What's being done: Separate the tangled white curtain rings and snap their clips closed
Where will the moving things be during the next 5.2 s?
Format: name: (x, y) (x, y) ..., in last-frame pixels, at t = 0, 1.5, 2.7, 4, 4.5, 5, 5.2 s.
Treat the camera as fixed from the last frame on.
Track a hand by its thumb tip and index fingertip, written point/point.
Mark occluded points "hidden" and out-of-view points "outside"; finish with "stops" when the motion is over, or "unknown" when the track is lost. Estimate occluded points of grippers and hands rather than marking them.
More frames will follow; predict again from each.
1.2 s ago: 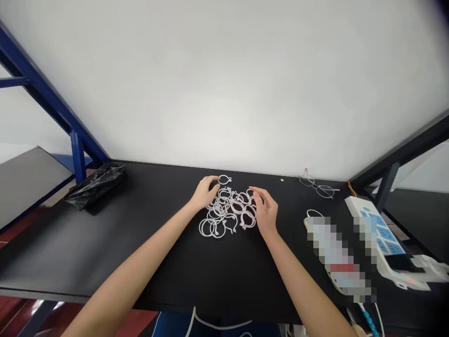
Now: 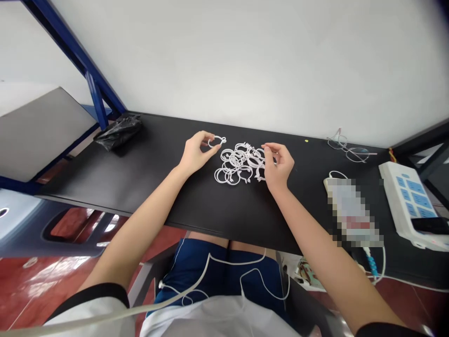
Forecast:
white curtain ring: (215, 142) (234, 163) (222, 184) (193, 144) (190, 146) (187, 147) (186, 147)
left hand: (220, 147)/(215, 142) (243, 176)/(239, 155) (216, 176)/(228, 180) (193, 137)/(196, 141) (193, 141)/(182, 146) (206, 143)/(202, 141) (227, 158)/(226, 155)
right hand: (268, 148)/(265, 147) (242, 165)/(240, 164) (228, 194)/(231, 203) (304, 142)/(299, 164) (315, 138)/(305, 161) (307, 145)/(294, 149) (311, 143)/(293, 146)

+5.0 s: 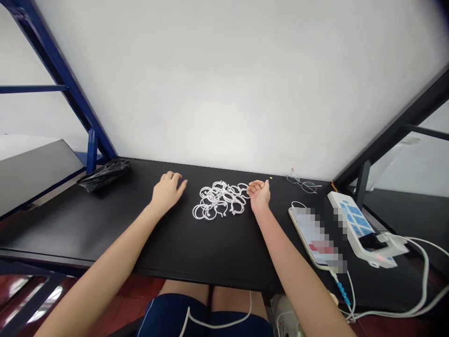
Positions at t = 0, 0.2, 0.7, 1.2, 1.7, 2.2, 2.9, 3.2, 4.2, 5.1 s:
white curtain ring: hidden hidden hidden (202, 209) (202, 206) (203, 201) (199, 191) (200, 192) (207, 195) (200, 195)
left hand: (186, 181)/(182, 180) (203, 193)/(203, 190) (204, 200)/(206, 192) (207, 210)/(204, 206) (208, 205)/(203, 206) (206, 198)/(203, 199) (204, 190)/(203, 188) (203, 191)/(200, 189) (211, 194)/(211, 194) (205, 189)/(206, 195)
right hand: (267, 180)/(258, 183) (269, 178)/(257, 181) (268, 177)/(257, 182) (268, 175)/(258, 183) (266, 176)/(258, 183) (267, 175)/(259, 183) (266, 176)/(259, 183) (268, 178)/(259, 186) (214, 194)/(213, 195) (209, 198)/(208, 197)

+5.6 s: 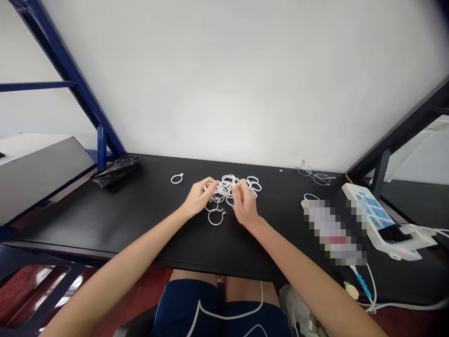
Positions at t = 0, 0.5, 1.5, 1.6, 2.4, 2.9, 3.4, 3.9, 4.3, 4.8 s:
left hand: (217, 182)/(216, 190) (218, 182)/(215, 191) (222, 186)/(222, 189) (221, 187)/(223, 190) (215, 184)/(222, 196) (215, 185)/(222, 197) stops
right hand: (234, 187)/(236, 197) (225, 191)/(231, 204) (227, 191)/(225, 197) (228, 192)/(225, 198) (230, 196)/(228, 206) (230, 198)/(225, 206) (231, 198)/(227, 206) (230, 200)/(225, 209) stops

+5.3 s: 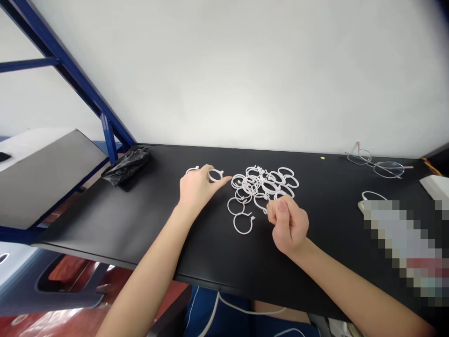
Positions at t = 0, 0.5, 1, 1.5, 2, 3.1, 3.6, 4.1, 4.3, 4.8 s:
white curtain ring: (215, 175) (203, 177) stops
white curtain ring: (236, 206) (236, 206) (236, 206) (235, 208) (237, 220) (246, 194) (246, 195) (246, 196) (246, 196) (244, 202)
left hand: (229, 178)/(213, 173) (215, 178)/(200, 172) (234, 199)/(232, 199) (231, 202)/(231, 204) (240, 211)/(240, 209) (256, 213)/(256, 185) (258, 211)/(253, 183) (261, 211)/(256, 183) (260, 214)/(255, 183) (258, 222)/(255, 191)
right hand: (279, 203)/(278, 222) (277, 200)/(281, 221) (275, 200)/(281, 220) (275, 200)/(280, 220) (246, 216)/(243, 203) (262, 204)/(259, 197) (269, 201)/(261, 193) (269, 205)/(265, 199) (269, 206)/(266, 200) (268, 210)/(267, 205)

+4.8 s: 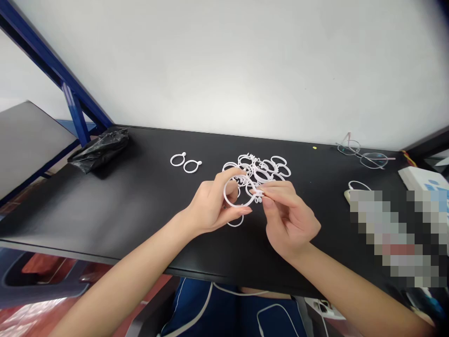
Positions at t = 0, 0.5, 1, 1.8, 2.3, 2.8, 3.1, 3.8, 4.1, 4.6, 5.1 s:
white curtain ring: (239, 191) (235, 198) (236, 200) (238, 199) (237, 200) (227, 194) (212, 182) (205, 162) (195, 161) (184, 160) (184, 160)
white curtain ring: (235, 216) (235, 216) (235, 216) (235, 216) (235, 216) (235, 216) (235, 216) (235, 216) (232, 216) (232, 217) (237, 188)
left hand: (252, 213)/(249, 179) (250, 220)/(247, 180) (251, 224)/(248, 184) (251, 219)/(251, 195) (249, 218)/(250, 190) (241, 207)/(240, 183) (230, 187)/(229, 173) (215, 154)/(217, 161) (207, 162)/(206, 160) (195, 162)/(202, 157) (223, 160)/(228, 165)
right hand: (263, 199)/(263, 194) (260, 203)/(261, 197) (260, 206)/(263, 202) (259, 206)/(261, 203) (259, 207)/(261, 204) (255, 214)/(266, 202) (252, 211)/(258, 204) (224, 223)/(230, 220) (220, 231)/(227, 222) (226, 223)/(227, 225) (243, 202)/(241, 207)

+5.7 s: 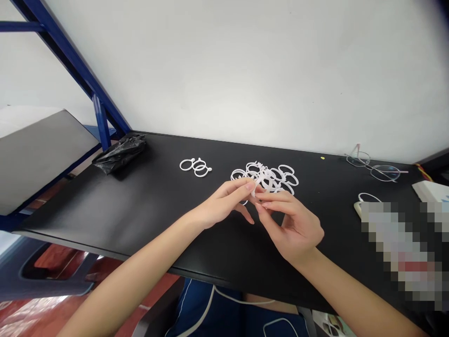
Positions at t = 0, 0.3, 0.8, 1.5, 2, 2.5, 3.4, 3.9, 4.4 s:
white curtain ring: (261, 188) (255, 199) (248, 201) (244, 203) (242, 203) (238, 200) stops
left hand: (260, 183)/(267, 198) (255, 180)/(244, 202) (253, 176)/(245, 199) (265, 209)/(255, 198) (246, 202)/(254, 199) (245, 209)/(250, 197) (234, 196)/(247, 201) (232, 191)/(247, 200) (230, 189)/(246, 200)
right hand: (261, 208)/(263, 209) (279, 200)/(285, 193) (265, 207)/(264, 201) (262, 212)/(257, 214) (260, 213)/(253, 219) (253, 211)/(254, 221) (249, 214)/(258, 229) (249, 214)/(256, 230) (249, 214)/(254, 230)

